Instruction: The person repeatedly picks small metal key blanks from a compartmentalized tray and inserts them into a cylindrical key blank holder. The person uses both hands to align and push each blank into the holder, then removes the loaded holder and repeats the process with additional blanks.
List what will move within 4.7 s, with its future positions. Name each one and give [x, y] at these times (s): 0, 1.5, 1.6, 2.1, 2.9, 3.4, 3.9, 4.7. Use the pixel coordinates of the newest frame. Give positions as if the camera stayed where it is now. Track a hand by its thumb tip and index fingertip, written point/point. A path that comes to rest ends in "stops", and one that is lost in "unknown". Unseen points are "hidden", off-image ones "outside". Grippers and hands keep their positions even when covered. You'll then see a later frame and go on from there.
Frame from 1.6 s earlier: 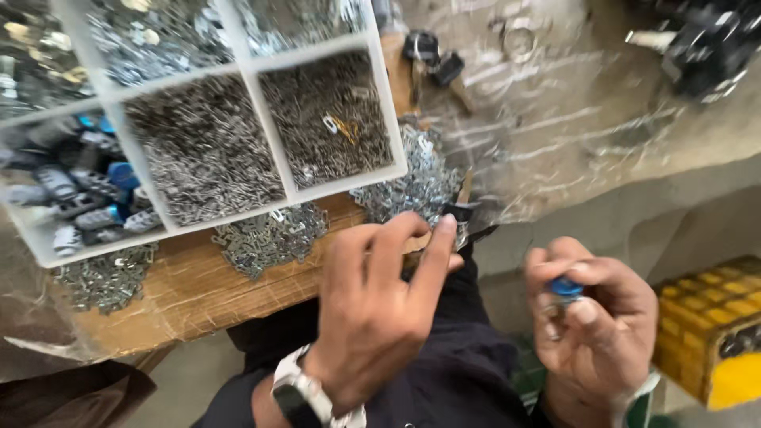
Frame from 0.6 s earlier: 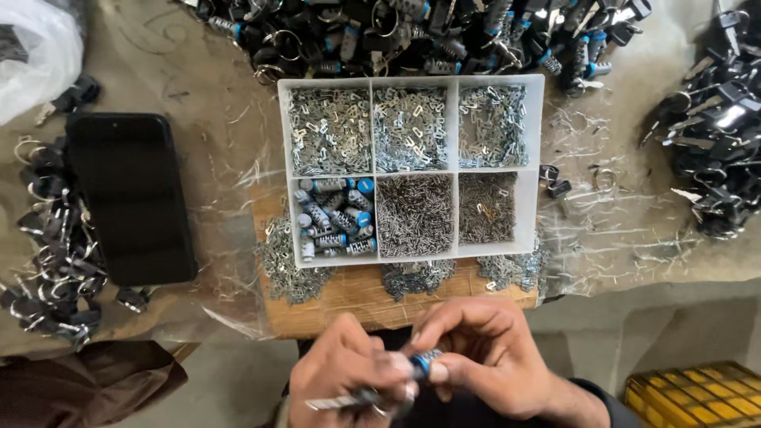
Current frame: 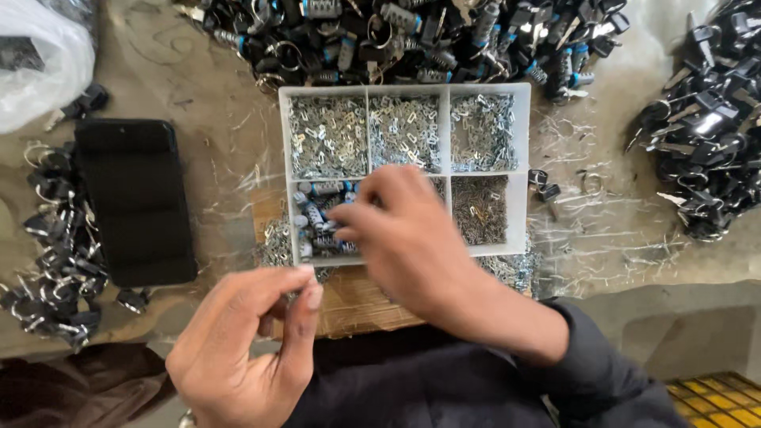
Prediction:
grey lock cylinder with blue cap: hidden [439, 229] [440, 229] [439, 232] [441, 235] [440, 238] [434, 238] [441, 245]
left hand: [322, 268]/[309, 255] [412, 233]/[410, 217] [413, 231]/[410, 217] [426, 236]/[424, 222] [431, 233]/[426, 225] [429, 238]/[425, 230] [432, 243]/[423, 230] [433, 244]/[426, 236]
right hand: [357, 228]/[348, 212] [439, 249]/[449, 211] [440, 249]/[450, 212] [440, 250]/[451, 213] [439, 253]/[453, 220] [439, 252]/[451, 224] [435, 255]/[443, 227] [442, 253]/[454, 230]

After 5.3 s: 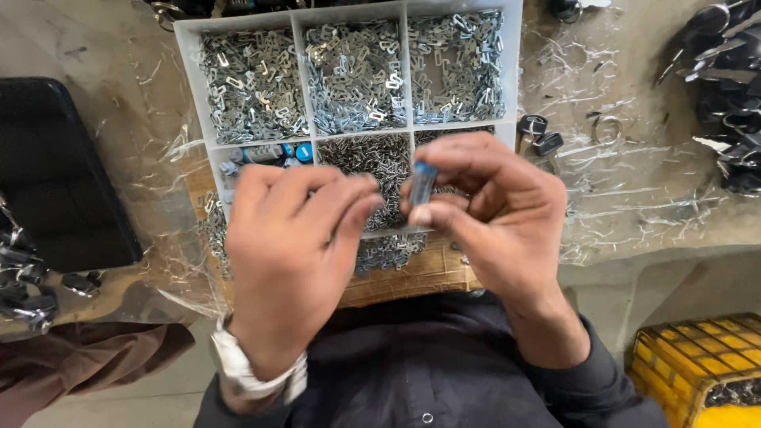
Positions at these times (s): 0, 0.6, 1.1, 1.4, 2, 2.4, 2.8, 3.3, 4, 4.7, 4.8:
grey lock cylinder with blue cap: [421, 185] [408, 201] [411, 189] [412, 188] [404, 199] [404, 202] [401, 201] [412, 177] [406, 183] stops
left hand: [380, 211]/[372, 193] [387, 207]/[375, 200] [378, 192]/[366, 185] [381, 199]/[369, 195] [390, 213]/[377, 200] [372, 206]/[373, 197] [377, 220]/[365, 209] [371, 191]/[361, 182] [374, 196]/[363, 190] [371, 193]/[363, 178] [373, 192]/[364, 181]
right hand: [418, 213]/[427, 168] [406, 217]/[421, 181] [411, 209]/[421, 175] [415, 207]/[425, 166] [403, 218]/[414, 189] [402, 215]/[422, 189] [396, 221]/[416, 198] [416, 197]/[424, 154] [408, 203]/[422, 170] [406, 201]/[415, 166] [406, 201]/[415, 166]

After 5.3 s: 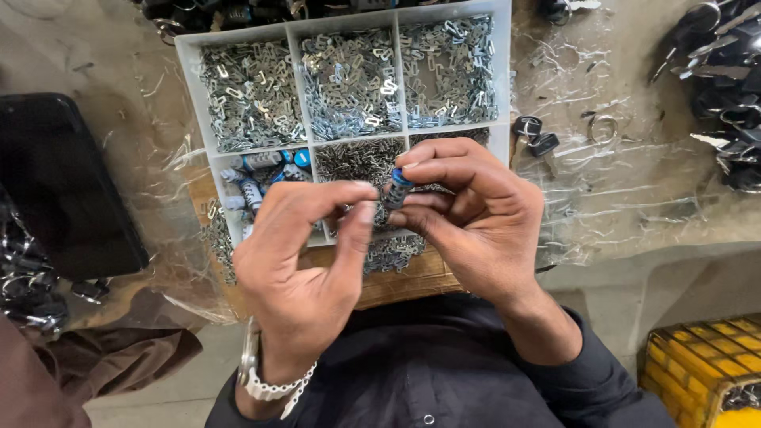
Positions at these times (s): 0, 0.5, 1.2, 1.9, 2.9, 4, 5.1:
grey lock cylinder with blue cap: [397, 189] [396, 197] [395, 182] [520, 308] [564, 257] [442, 341] [432, 332]
left hand: [370, 198]/[362, 186] [374, 211]/[363, 200] [279, 206]/[257, 192] [542, 135]/[540, 135] [424, 296]/[440, 282] [382, 318]/[387, 293] [421, 330]/[418, 327]
right hand: [403, 205]/[412, 173] [399, 212]/[407, 185] [403, 202]/[408, 161] [508, 324]/[535, 299] [551, 278]/[584, 253] [438, 357]/[447, 334] [434, 347]/[437, 312]

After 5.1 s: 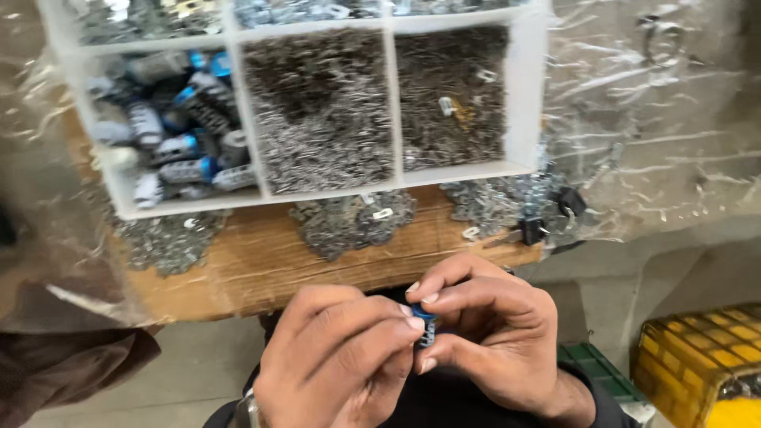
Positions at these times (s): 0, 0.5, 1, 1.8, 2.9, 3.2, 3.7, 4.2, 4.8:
grey lock cylinder with blue cap: [423, 328] [495, 335] [466, 328] [448, 384] [379, 382] [357, 379] [377, 342] [389, 356] [388, 327]
left hand: [409, 326]/[405, 322] [442, 308]/[445, 279] [415, 313]/[402, 311] [444, 373]/[435, 350] [366, 384]/[360, 370] [340, 398]/[320, 393] [283, 280]/[223, 237] [278, 301]/[255, 260] [370, 338]/[351, 333]
right hand: [427, 347]/[430, 301] [488, 363]/[497, 311] [462, 356]/[478, 302] [456, 395]/[456, 357] [388, 386]/[375, 352] [373, 399]/[355, 361] [384, 366]/[377, 316] [394, 375]/[389, 330] [396, 349]/[392, 305]

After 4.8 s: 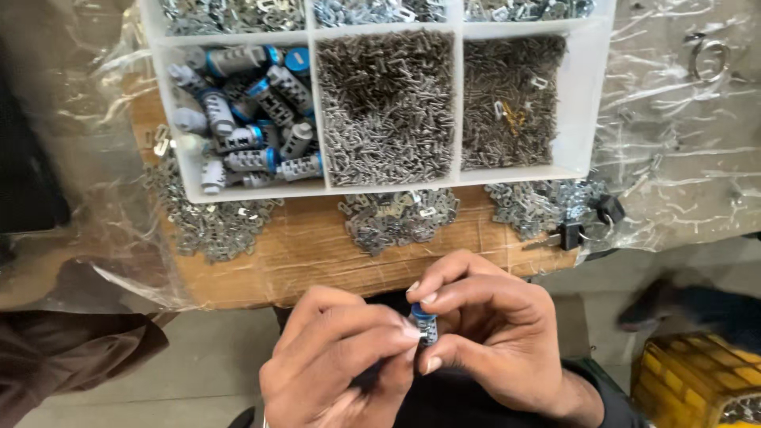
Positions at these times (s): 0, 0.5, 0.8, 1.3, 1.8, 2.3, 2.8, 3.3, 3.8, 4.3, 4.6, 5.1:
grey lock cylinder with blue cap: [424, 325] [454, 335] [455, 327] [431, 349] [485, 338] [456, 320] [490, 345] [691, 287] [438, 325] [441, 368] hidden hidden
black-headed keys on a ring: [590, 226] [590, 226] [590, 226] [590, 226] [590, 226] [590, 226] [590, 226] [600, 226] [337, 371] [488, 352] hidden hidden
left hand: [413, 333]/[399, 326] [421, 316]/[412, 289] [390, 295]/[389, 291] [420, 378]/[425, 365] [409, 306]/[423, 283] [449, 346]/[465, 334] [488, 383]/[500, 365] [585, 259]/[588, 221] [407, 349]/[386, 333] [394, 322]/[385, 273] [278, 87]/[262, 19] [368, 141]/[375, 108]
right hand: [431, 347]/[429, 303] [453, 366]/[455, 318] [456, 356]/[462, 308] [447, 380]/[435, 332] [486, 367]/[491, 310] [457, 344]/[462, 300] [495, 389]/[497, 332] [691, 305]/[693, 279] [450, 330]/[444, 297] [455, 384]/[441, 334] [458, 147]/[448, 112] [495, 33]/outside

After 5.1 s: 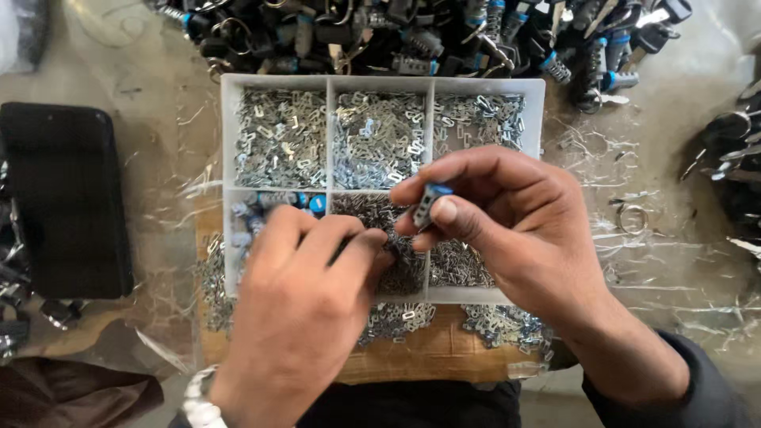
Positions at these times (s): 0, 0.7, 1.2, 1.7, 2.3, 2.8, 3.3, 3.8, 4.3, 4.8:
grey lock cylinder with blue cap: [429, 206] [405, 246] [399, 250] [398, 255] [395, 238] [401, 239] [401, 230] [398, 244] [395, 251] [400, 251]
left hand: [362, 266]/[368, 245] [378, 251]/[371, 242] [380, 264]/[361, 252] [379, 266]/[365, 260] [380, 250]/[361, 224] [381, 248]/[370, 242] [380, 254]/[368, 242] [380, 245]/[369, 242] [382, 252]/[369, 241] [389, 252]/[371, 250]
right hand: [449, 214]/[431, 185] [413, 259]/[414, 225] [408, 262]/[404, 229] [401, 265]/[397, 236] [407, 257]/[400, 220] [410, 253]/[413, 219] [409, 247]/[414, 208] [406, 253]/[408, 222] [404, 260]/[399, 236] [402, 266]/[398, 238]

